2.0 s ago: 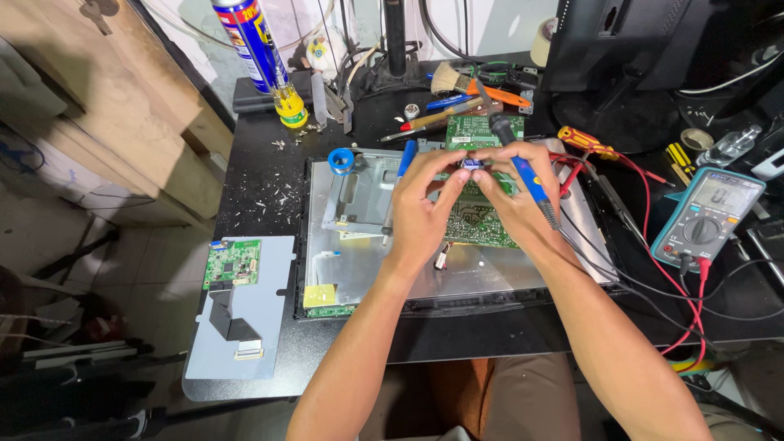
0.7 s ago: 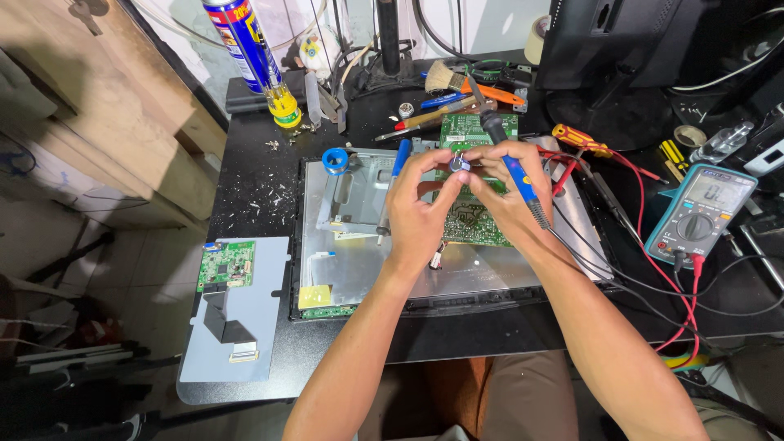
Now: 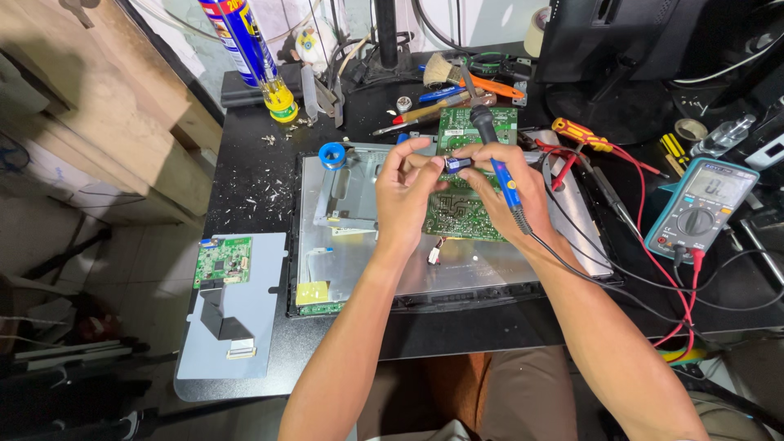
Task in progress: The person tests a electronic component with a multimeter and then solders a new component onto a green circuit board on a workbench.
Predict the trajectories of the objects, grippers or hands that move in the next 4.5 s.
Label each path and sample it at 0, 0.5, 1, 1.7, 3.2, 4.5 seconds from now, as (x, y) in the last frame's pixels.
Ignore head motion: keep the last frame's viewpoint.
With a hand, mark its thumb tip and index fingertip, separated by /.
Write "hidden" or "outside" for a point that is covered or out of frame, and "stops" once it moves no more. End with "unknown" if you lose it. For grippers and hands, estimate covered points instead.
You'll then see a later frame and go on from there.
blue capacitor: (457, 163) (455, 165) (459, 155) (560, 154) outside (572, 134)
blue-handled soldering iron: (496, 159) (496, 159) (512, 152) outside outside hidden
left hand: (437, 161)/(430, 143) (439, 159)/(427, 140) (460, 172)/(428, 132) (560, 173)/(530, 114) outside (589, 150)/(580, 112)
right hand: (462, 174)/(480, 154) (464, 174)/(481, 153) (471, 168)/(498, 146) outside outside (737, 108)/(737, 92)

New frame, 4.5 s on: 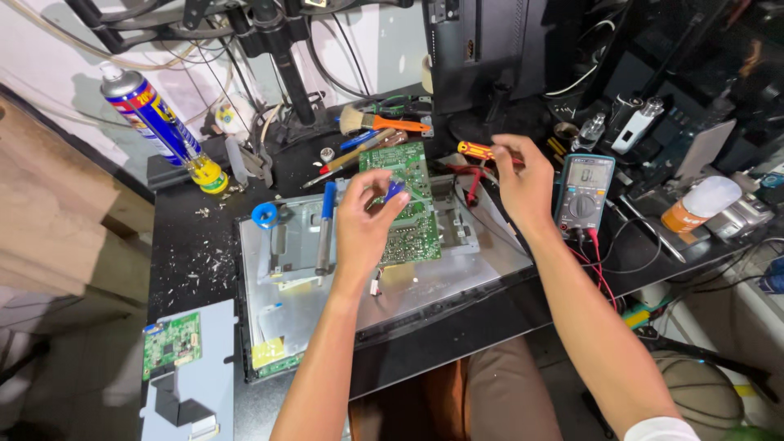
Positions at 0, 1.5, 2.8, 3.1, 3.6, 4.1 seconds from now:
blue capacitor: (393, 190) (311, 131) (325, 130) (323, 128) (329, 137) (322, 138)
left hand: (408, 197)/(392, 175) (297, 138)/(293, 125) (317, 142)/(313, 122) (323, 145)/(317, 123) (319, 140)/(322, 126) (313, 140)/(309, 131)
right hand: (491, 149)/(488, 141) (326, 139)/(323, 129) (330, 150)/(324, 116) (334, 141)/(325, 118) (332, 150)/(322, 124) (330, 145)/(317, 124)

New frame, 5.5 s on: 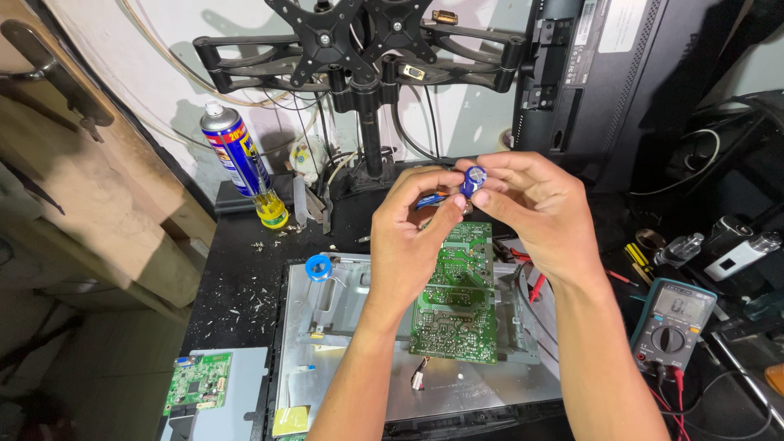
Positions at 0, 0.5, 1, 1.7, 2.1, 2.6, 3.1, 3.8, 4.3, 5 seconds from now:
blue capacitor: (473, 181) (478, 186) (477, 186) (583, 313) (592, 355) (579, 363) (570, 360) stops
left hand: (463, 198)/(460, 179) (469, 204)/(470, 172) (480, 208)/(467, 160) (597, 332)/(595, 300) (598, 370)/(602, 338) (586, 379)/(586, 349) (579, 374)/(577, 345) stops
right hand: (478, 195)/(479, 161) (496, 174)/(491, 171) (504, 183)/(490, 168) (708, 276)/(722, 251) (696, 339)/(725, 296) (688, 340)/(715, 293) stops

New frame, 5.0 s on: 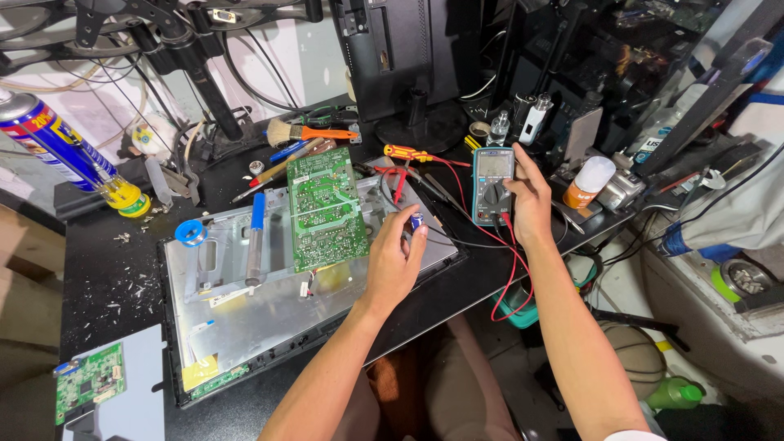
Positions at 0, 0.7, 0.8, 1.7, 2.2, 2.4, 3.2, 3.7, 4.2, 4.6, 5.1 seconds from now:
blue capacitor: (416, 222) (415, 220) (412, 220) (348, 205) (344, 204) (342, 202) (337, 203) (317, 201) (298, 198) (284, 196) hidden
red multimeter probe: (399, 186) (399, 186) (399, 186) (399, 186) (399, 186) (399, 186) (395, 169) (321, 141) (290, 133) (303, 148) (295, 139)
black multimeter probe: (434, 186) (434, 186) (434, 186) (421, 166) (423, 132) (438, 148) (423, 161) (346, 135) (309, 148) (318, 155) (311, 137)
left hand: (423, 229)/(417, 208) (422, 229)/(416, 207) (420, 229)/(414, 206) (361, 211)/(344, 188) (355, 209)/(340, 187) (353, 209)/(339, 187) (344, 211)/(334, 185) (302, 157)/(314, 165) (283, 160)/(299, 160) (288, 168)/(305, 181) (282, 160)/(298, 174)
right hand: (508, 185)/(514, 147) (480, 173)/(479, 165) (445, 181)/(440, 172) (408, 159)/(416, 165) (436, 128)/(431, 124) (434, 144)/(420, 147) (417, 149)/(406, 155) (360, 125)/(342, 128) (325, 120)/(310, 116) (342, 135)/(327, 132) (374, 108)/(375, 115)

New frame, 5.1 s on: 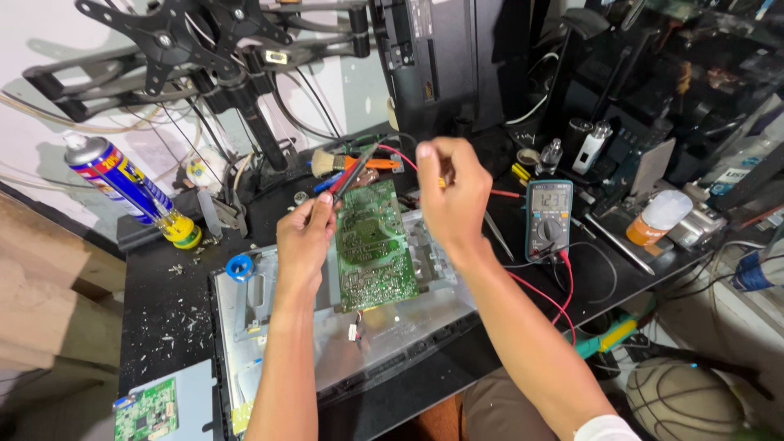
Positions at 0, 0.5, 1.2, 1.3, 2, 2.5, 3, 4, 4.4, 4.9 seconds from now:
red multimeter probe: (343, 179) (355, 180) (347, 233) (334, 236) (316, 244) (323, 244) (324, 242) (314, 246) (317, 238) (317, 240)
black multimeter probe: (355, 172) (371, 186) (370, 237) (371, 234) (362, 237) (367, 239) (368, 240) (358, 253) (368, 239) (369, 238)
left hand: (327, 196)/(342, 209) (339, 197)/(347, 218) (334, 245)/(340, 265) (325, 249)/(338, 258) (314, 247)/(326, 253) (320, 251)/(326, 248) (316, 249)/(322, 247) (303, 250)/(311, 245) (320, 249)/(325, 245) (320, 250)/(327, 251)
right hand: (424, 145)/(425, 151) (361, 206)/(370, 208) (365, 233)/(350, 224) (358, 234)/(344, 227) (360, 227)/(346, 223) (358, 230)/(345, 222) (356, 233)/(345, 224) (343, 257)/(328, 222) (355, 225)/(344, 213) (354, 228)/(343, 211)

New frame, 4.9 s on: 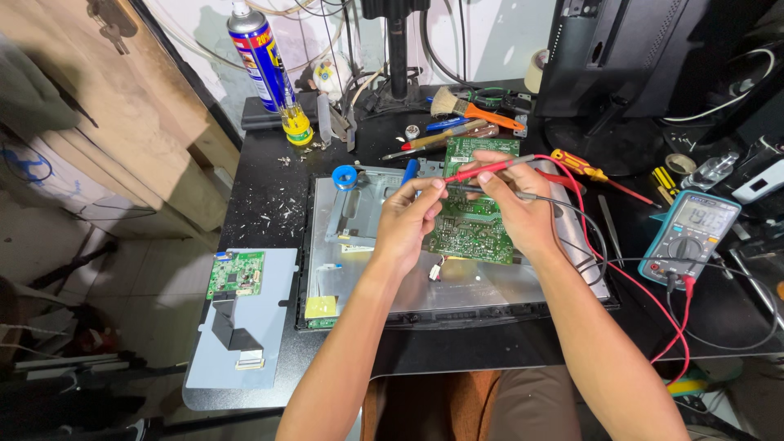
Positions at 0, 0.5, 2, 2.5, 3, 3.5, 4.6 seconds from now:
blue capacitor: hidden (426, 196) (431, 173) (434, 178) stops
left hand: (439, 185)/(442, 189) (425, 178)/(437, 168) (421, 177)/(421, 169) (427, 179)/(424, 174) (419, 183)/(412, 179) (421, 182)/(415, 169) (424, 183)/(418, 169)

